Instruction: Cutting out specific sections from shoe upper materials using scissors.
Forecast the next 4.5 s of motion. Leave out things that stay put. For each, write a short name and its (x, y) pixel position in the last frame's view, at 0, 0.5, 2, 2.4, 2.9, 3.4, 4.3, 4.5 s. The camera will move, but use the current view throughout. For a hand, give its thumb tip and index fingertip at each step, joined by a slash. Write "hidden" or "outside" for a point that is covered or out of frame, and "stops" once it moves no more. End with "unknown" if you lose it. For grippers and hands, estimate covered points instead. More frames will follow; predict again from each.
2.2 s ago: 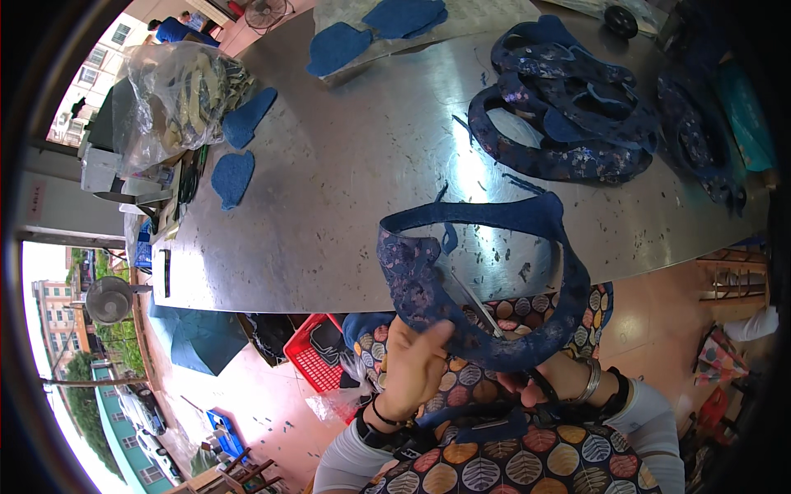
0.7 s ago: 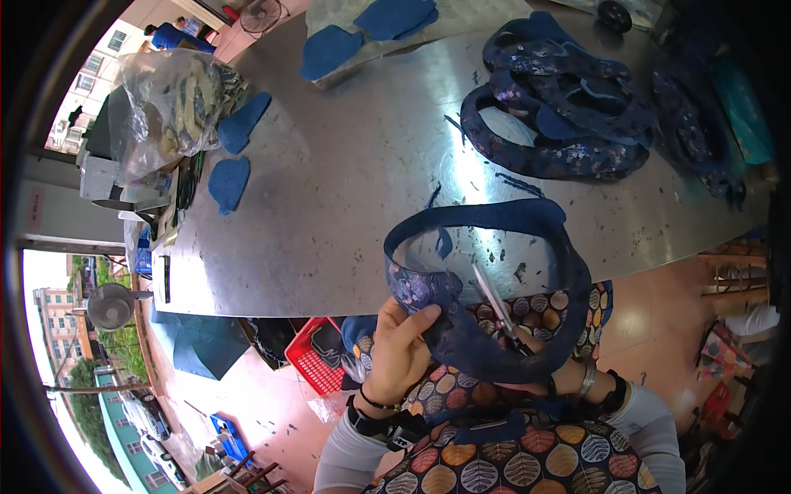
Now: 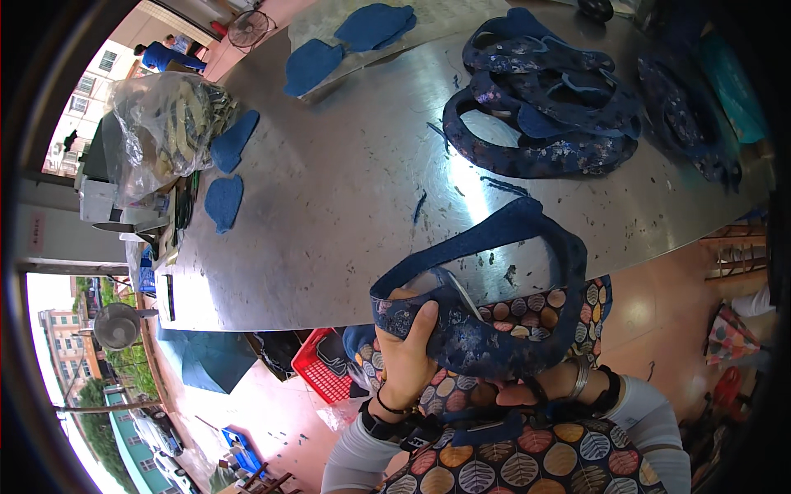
navy floral shoe upper: (467, 343) (469, 345) (462, 353) (458, 358) (460, 357) (460, 355) (457, 362) (458, 364)
black-handled scissors: (480, 319) (481, 320) (487, 336) (490, 341) (487, 337) (485, 335) (492, 344) (494, 345)
left hand: (431, 306)/(424, 301) (432, 306)/(424, 302) (426, 312)/(425, 308) (422, 316)/(418, 312) (426, 318)/(420, 315) (428, 316)/(424, 314) (434, 322)/(427, 312) (433, 320)/(424, 310)
right hand: (496, 402)/(468, 378) (493, 391)/(466, 376) (509, 399)/(478, 358) (504, 405)/(477, 360) (509, 407)/(480, 371) (500, 399)/(480, 361) stops

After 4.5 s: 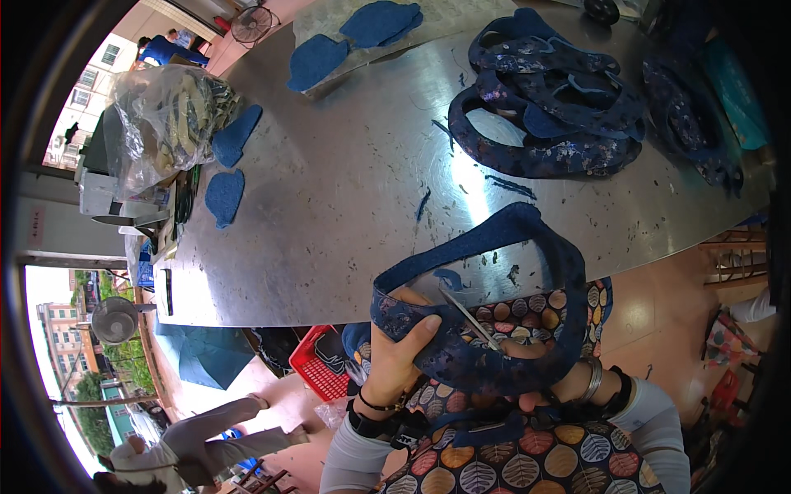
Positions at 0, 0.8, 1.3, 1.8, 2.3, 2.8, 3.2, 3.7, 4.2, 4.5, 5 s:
navy floral shoe upper: (460, 363) (454, 382) (452, 381) (454, 387) (456, 386) (457, 380) (457, 361) (455, 359) (451, 362) (436, 366) (464, 339)
black-handled scissors: (496, 345) (506, 364) (506, 365) (501, 369) (500, 368) (503, 355) (507, 342) (503, 349) (499, 352) (525, 340) (529, 386)
left hand: (436, 319)/(427, 309) (435, 349)/(430, 323) (432, 350)/(427, 280) (437, 355)/(431, 279) (442, 351)/(434, 290) (442, 346)/(432, 312) (430, 326)/(427, 311) (432, 325)/(426, 308) (424, 325)/(422, 294) (414, 323)/(418, 300) (428, 311)/(430, 302)
right hand: (503, 406)/(481, 355) (528, 415)/(504, 375) (525, 411)/(510, 373) (521, 417)/(507, 372) (524, 421)/(512, 383) (533, 409)/(506, 365) (536, 397)/(506, 357) (525, 402)/(502, 355) (526, 405)/(502, 358) (537, 389)/(517, 358) (489, 412)/(475, 372)

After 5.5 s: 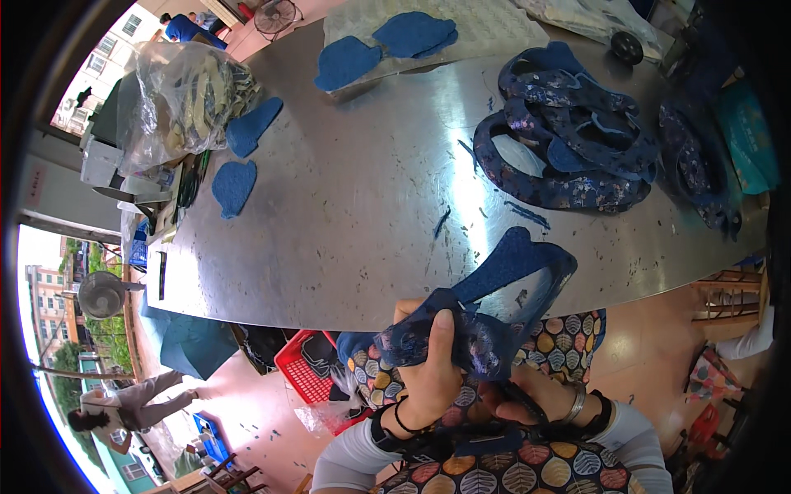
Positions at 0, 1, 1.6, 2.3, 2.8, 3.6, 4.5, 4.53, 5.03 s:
navy floral shoe upper: (480, 340) (496, 324) (492, 345) (457, 398) (462, 394) (463, 393) (469, 394) (469, 394) (473, 380)
black-handled scissors: (512, 390) (503, 377) (526, 313) (495, 369) (499, 388) (504, 394) (514, 403) (514, 404) (511, 389)
left hand: (444, 311)/(438, 308) (457, 306)/(451, 301) (462, 318)/(453, 296) (455, 388)/(427, 327) (423, 358)/(418, 326) (429, 352)/(413, 307) (435, 354)/(400, 297) (436, 355)/(401, 297) (402, 317)/(415, 291)
right hand: (486, 414)/(481, 389) (484, 407)/(486, 403) (508, 357)/(504, 351) (488, 415)/(496, 385) (495, 417)/(482, 391) (494, 427)/(491, 397) (497, 439)/(465, 396) (495, 437)/(465, 396) (494, 413)/(482, 391)

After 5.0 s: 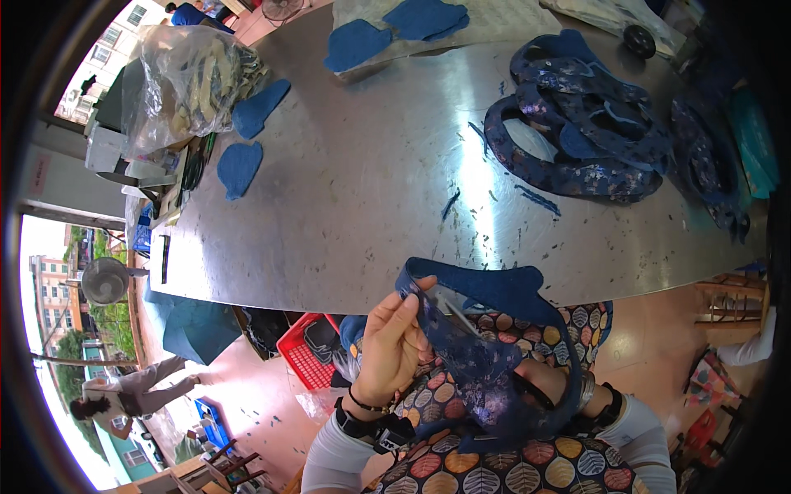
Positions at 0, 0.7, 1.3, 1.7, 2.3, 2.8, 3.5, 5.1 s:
navy floral shoe upper: (480, 368) (481, 378) (486, 381) (489, 378) (497, 383) (493, 383) (503, 372) (480, 372)
black-handled scissors: (517, 380) (496, 362) (493, 365) (497, 363) (498, 358) (496, 362) (497, 350) (501, 354)
left hand: (408, 300)/(423, 274) (452, 329)/(410, 262) (456, 333)/(411, 260) (438, 321)/(431, 288) (441, 319)/(443, 292) (440, 317)/(442, 290) (444, 319)/(445, 286) (453, 326)/(436, 272)
right hand: (498, 405)/(487, 381) (507, 422)/(481, 358) (513, 422)/(476, 361) (499, 419)/(480, 365) (507, 425)/(480, 354) (497, 415)/(481, 359) (513, 402)/(491, 354) (519, 409)/(488, 357)

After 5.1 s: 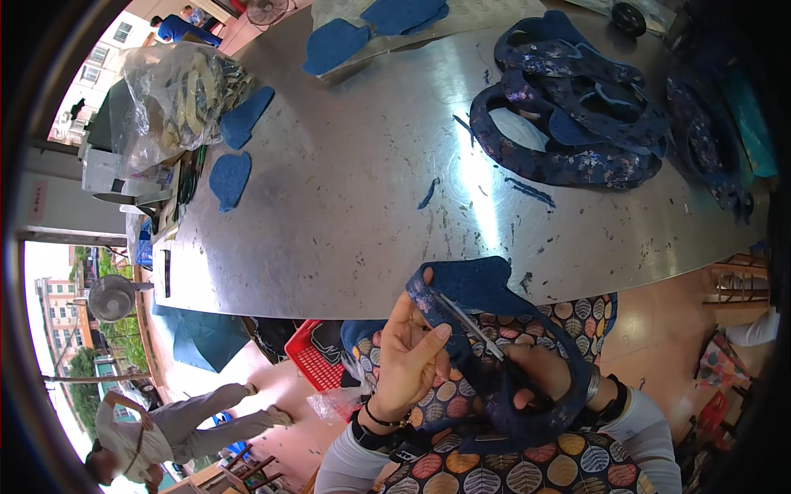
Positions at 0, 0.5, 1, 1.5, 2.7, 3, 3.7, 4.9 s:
navy floral shoe upper: (476, 374) (476, 377) (474, 374) (478, 365) (459, 368) (466, 344) (454, 234) (461, 239)
black-handled scissors: (498, 353) (492, 356) (488, 353) (498, 345) (491, 336) (550, 256) (594, 270) (523, 176)
left hand: (445, 329)/(426, 274) (438, 318)/(415, 267) (437, 313)/(408, 265) (407, 296)/(420, 268) (438, 321)/(419, 262) (382, 315)/(365, 231) (403, 339)/(413, 323) (325, 256)/(332, 246)
right hand: (516, 410)/(486, 356) (528, 407)/(475, 357) (511, 415)/(475, 342) (538, 389)/(485, 347) (516, 375)/(481, 342) (585, 310)/(540, 307) (577, 332)/(570, 320) (501, 215)/(512, 201)

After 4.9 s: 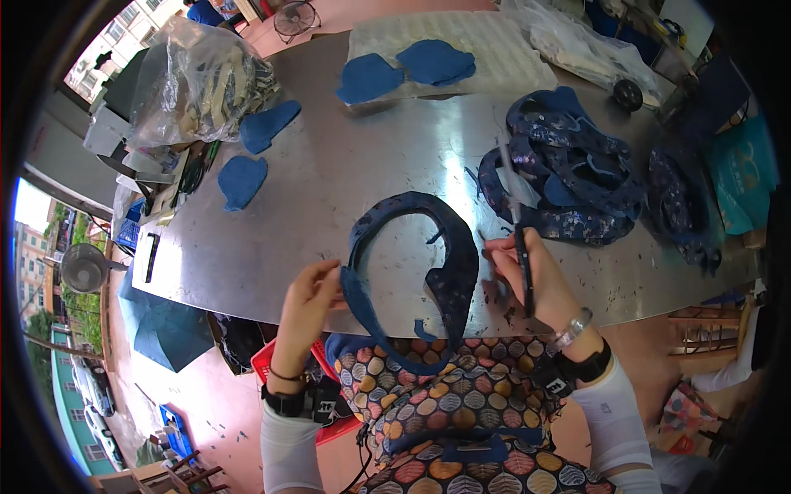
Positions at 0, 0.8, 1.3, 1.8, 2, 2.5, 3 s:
navy floral shoe upper: (455, 274) (464, 302) (478, 289) (484, 289) (482, 286) (579, 265) (695, 198)
black-handled scissors: (518, 226) (493, 218) (509, 228) (512, 219) (511, 216) (676, 234) (722, 225)
left hand: (335, 272)/(339, 264) (394, 286)/(401, 276) (383, 283)/(390, 267) (366, 270)/(387, 263) (363, 270)/(384, 261) (472, 351)/(481, 347) (548, 143)/(549, 123)
right hand: (496, 256)/(506, 246) (461, 273)/(486, 238) (478, 265)/(498, 246) (483, 252)/(499, 233) (481, 250)/(498, 232) (631, 274)/(644, 258) (707, 218)/(708, 220)

